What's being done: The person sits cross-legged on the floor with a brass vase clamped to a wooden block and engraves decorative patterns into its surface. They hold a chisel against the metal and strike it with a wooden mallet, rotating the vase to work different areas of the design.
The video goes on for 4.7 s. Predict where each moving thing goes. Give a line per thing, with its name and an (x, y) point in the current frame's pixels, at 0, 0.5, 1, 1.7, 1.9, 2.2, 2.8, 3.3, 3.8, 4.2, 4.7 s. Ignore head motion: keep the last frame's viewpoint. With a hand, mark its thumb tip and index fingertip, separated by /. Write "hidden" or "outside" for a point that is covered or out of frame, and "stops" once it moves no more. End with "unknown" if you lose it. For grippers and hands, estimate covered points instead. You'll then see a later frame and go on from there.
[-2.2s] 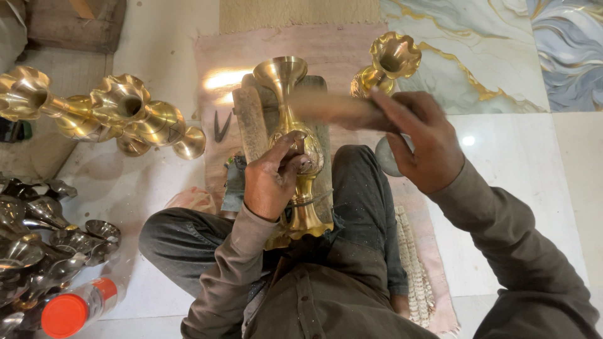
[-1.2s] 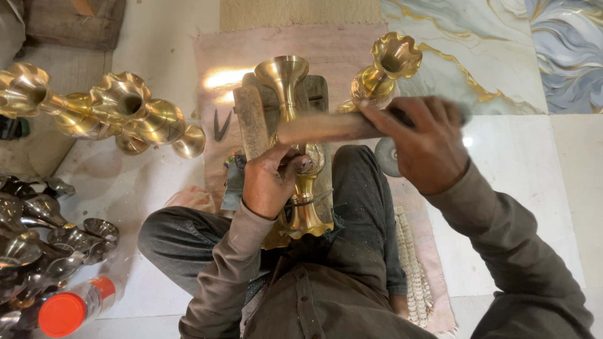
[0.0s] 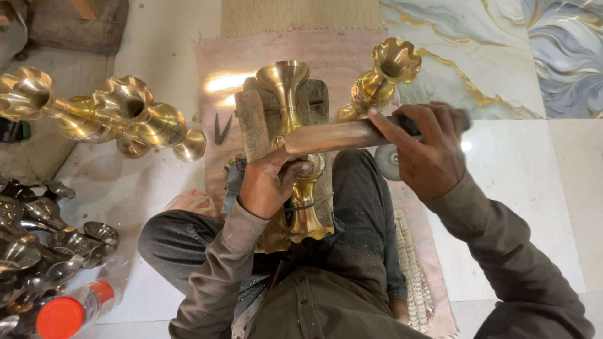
wooden mallet stick: (375, 132) (372, 125) (384, 127) (388, 124) (384, 128) (382, 130) (368, 141) (405, 129) (392, 136) (397, 144) (404, 143)
left hand: (301, 166)/(305, 144) (303, 165)/(306, 145) (305, 166)/(308, 146) (306, 167)/(309, 149) (307, 167)/(311, 143) (307, 167)/(314, 145) (305, 170)/(316, 147) (305, 171)/(318, 148) (306, 170)/(318, 147) (305, 170)/(320, 145) (308, 172)/(321, 150)
right hand: (399, 135)/(376, 113) (400, 139)/(383, 109) (398, 143)/(378, 118) (395, 147)/(383, 118) (395, 146)/(385, 116) (396, 147)/(382, 115) (395, 152)/(381, 123) (395, 153)/(400, 121) (394, 156)/(389, 125) (396, 158)/(395, 132) (396, 159)/(396, 132)

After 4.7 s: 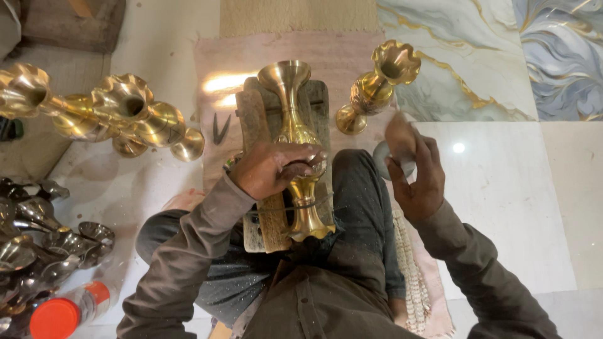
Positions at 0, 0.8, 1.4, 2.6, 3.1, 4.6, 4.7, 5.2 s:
wooden mallet stick: (403, 143) (374, 152) (395, 147) (372, 155) (422, 138) (329, 229) (321, 238) (332, 219)
small metal chisel: (311, 162) (310, 161) (310, 160) hidden (306, 160) (293, 195) (292, 196) (271, 187)
left hand: (308, 171)/(322, 150) (309, 171)/(321, 154) (307, 170)/(321, 147) (304, 173)/(314, 148) (308, 171)/(311, 153) (293, 186)/(283, 179) (291, 187)/(278, 178) (272, 183)/(260, 172)
right hand: (396, 160)/(396, 132) (399, 161)/(391, 137) (397, 160)/(399, 132) (400, 161)/(400, 136) (402, 157)/(411, 134) (327, 230)/(331, 222) (328, 234)/(330, 224) (327, 236)/(334, 213)

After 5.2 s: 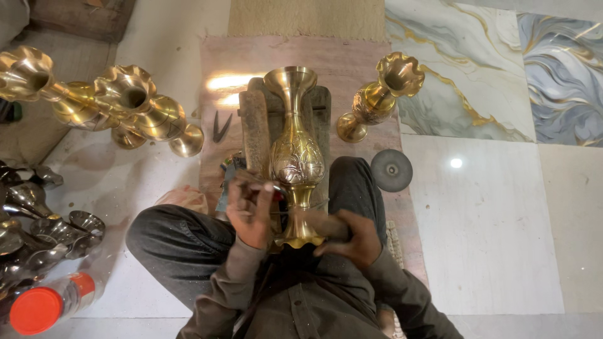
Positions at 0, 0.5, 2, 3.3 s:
wooden mallet stick: (326, 225) (390, 163) (380, 175) (374, 173)
small metal chisel: (268, 189) (280, 163) (323, 166) (320, 168)
left hand: (269, 185)/(257, 173) (283, 156)/(278, 131) (311, 178)/(335, 156) (313, 180)/(336, 159)
right hand: (320, 243)/(328, 220) (376, 197)/(388, 169) (382, 201)/(394, 170) (393, 198)/(403, 171)

